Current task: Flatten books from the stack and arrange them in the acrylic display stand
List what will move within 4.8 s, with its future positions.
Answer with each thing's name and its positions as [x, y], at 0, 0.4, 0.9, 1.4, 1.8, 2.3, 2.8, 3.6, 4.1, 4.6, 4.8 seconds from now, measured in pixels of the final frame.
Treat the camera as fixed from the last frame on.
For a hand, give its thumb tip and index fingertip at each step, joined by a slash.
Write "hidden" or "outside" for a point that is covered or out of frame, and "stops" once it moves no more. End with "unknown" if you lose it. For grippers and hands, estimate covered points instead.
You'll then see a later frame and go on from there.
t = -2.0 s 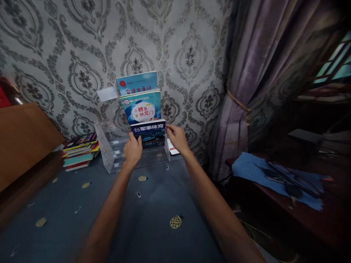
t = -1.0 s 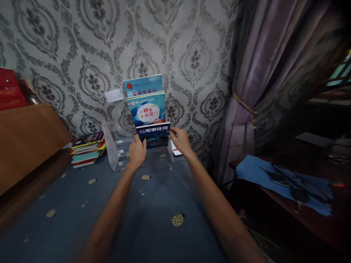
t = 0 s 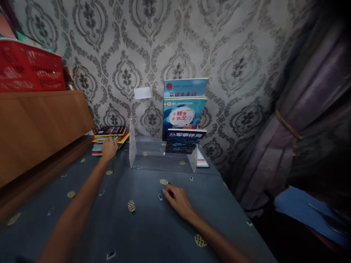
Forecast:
black book with pink trim and colorful pictures: [111, 131] [111, 130] [111, 131] [108, 134] [106, 136] [104, 148] [102, 162] [105, 181] [106, 190] [129, 204] [146, 203]
left hand: [115, 141]/[113, 139] [125, 134]/[121, 129] [122, 136]/[118, 132] [108, 143]/[110, 140] [110, 146]/[110, 136] [103, 160]/[108, 149] [96, 176]/[104, 163] [106, 170]/[105, 165] [109, 180]/[111, 172] [133, 192]/[135, 181] [148, 192]/[149, 181]
right hand: [164, 189]/[167, 198] [164, 188]/[170, 196] [164, 188]/[170, 196] [163, 188]/[169, 196] [163, 188]/[169, 197] [163, 189]/[169, 197] [163, 190]/[168, 198] [163, 191]/[167, 199] [163, 191]/[168, 198] [168, 182]/[171, 190] [174, 179]/[176, 187]

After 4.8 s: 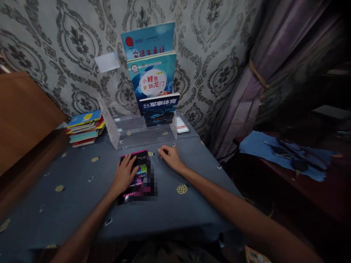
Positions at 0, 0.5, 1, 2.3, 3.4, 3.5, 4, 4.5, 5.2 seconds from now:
black book with pink trim and colorful pictures: [136, 176] [156, 170] stops
left hand: [136, 166]/[136, 157] [147, 154]/[150, 148] [149, 156]/[149, 149] [153, 157]/[153, 150] [158, 154]/[160, 149] [158, 154]/[161, 149] [159, 155]/[163, 149] [165, 155]/[168, 150] [164, 155]/[168, 150]
right hand: [157, 149]/[160, 156] [161, 150]/[158, 150] [156, 157]/[152, 150] [155, 158]/[153, 149] [167, 147]/[160, 142] [168, 146]/[160, 142] [169, 146]/[162, 143] stops

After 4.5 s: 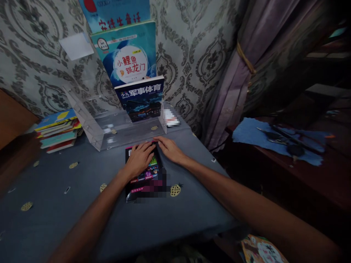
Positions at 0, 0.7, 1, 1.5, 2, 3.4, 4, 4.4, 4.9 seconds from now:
black book with pink trim and colorful pictures: [144, 172] [144, 172] [143, 167] [142, 163] stops
left hand: [153, 153]/[156, 146] [153, 153]/[156, 146] [151, 149]/[155, 143] [149, 146]/[153, 141] [151, 150]/[155, 145] [158, 168]/[163, 165] [161, 179]/[166, 178] [162, 183]/[166, 179] [161, 188]/[165, 181]
right hand: [158, 142]/[151, 139] [160, 141]/[153, 138] [159, 142]/[154, 139] [158, 142]/[153, 139] [158, 141]/[152, 139] [157, 143]/[151, 141] [156, 145]/[150, 143] [157, 145]/[150, 143] [154, 150]/[148, 148]

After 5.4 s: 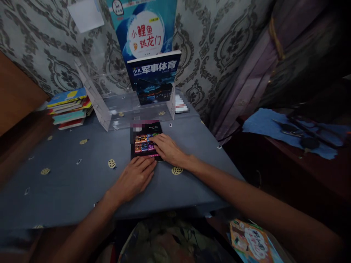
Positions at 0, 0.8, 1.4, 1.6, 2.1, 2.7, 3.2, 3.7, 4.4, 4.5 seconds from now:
black book with pink trim and colorful pictures: [148, 142] [148, 142] [148, 142] [149, 142] [149, 142] [149, 143] [149, 141] [150, 142] [129, 161] [128, 160]
left hand: [153, 172]/[159, 163] [131, 167]/[138, 161] [135, 136]/[138, 133] [135, 133]/[138, 130] [139, 134]/[141, 132] [152, 137]/[149, 136] [170, 143]/[159, 134] [166, 162]/[162, 142] [149, 153]/[141, 147] [151, 150]/[142, 145]
right hand: [155, 145]/[147, 143] [154, 146]/[148, 145] [155, 144]/[149, 144] [162, 136]/[157, 134] [164, 134]/[157, 131] [166, 133]/[159, 128] [168, 127]/[162, 123] [168, 127]/[162, 123] [165, 129]/[159, 124] [165, 130]/[158, 125]

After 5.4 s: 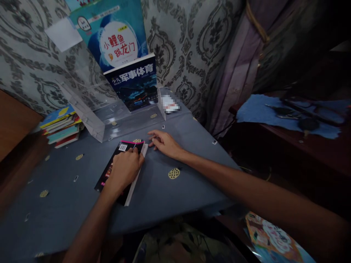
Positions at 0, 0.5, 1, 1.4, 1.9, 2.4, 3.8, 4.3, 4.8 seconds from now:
black book with pink trim and colorful pictures: [122, 170] [123, 170] [124, 170] [132, 156] [135, 150] stops
left hand: [140, 152]/[136, 156] [143, 155]/[137, 154] [102, 199]/[122, 176] [129, 180]/[136, 167] [139, 169]/[140, 159] [139, 168]/[141, 159] [132, 159]/[131, 150] stops
right hand: [151, 139]/[144, 135] [150, 143]/[139, 138] [147, 148]/[137, 147] [151, 144]/[141, 141] [151, 142]/[142, 138] [151, 141]/[141, 139] [141, 166]/[137, 149] [137, 153]/[137, 140] [137, 144]/[138, 133]

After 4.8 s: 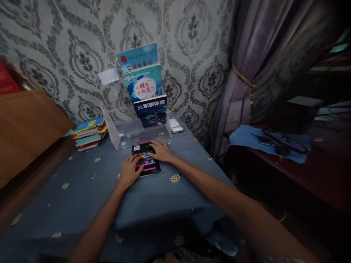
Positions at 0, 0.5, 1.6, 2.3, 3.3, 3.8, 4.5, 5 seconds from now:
black book with pink trim and colorful pictures: [145, 159] [145, 159] [146, 160] [148, 150] [153, 117] [148, 94] [152, 107] [151, 111]
left hand: [143, 164]/[143, 157] [143, 164]/[142, 157] [134, 152]/[132, 151] [136, 141]/[136, 139] [140, 114]/[140, 111] [137, 97]/[135, 93] [138, 109]/[137, 101] [141, 114]/[142, 116]
right hand: [148, 154]/[149, 145] [148, 154]/[149, 145] [153, 159]/[151, 150] [157, 144]/[156, 144] [162, 115]/[161, 113] [161, 94]/[160, 91] [164, 109]/[165, 105] [165, 110]/[164, 103]

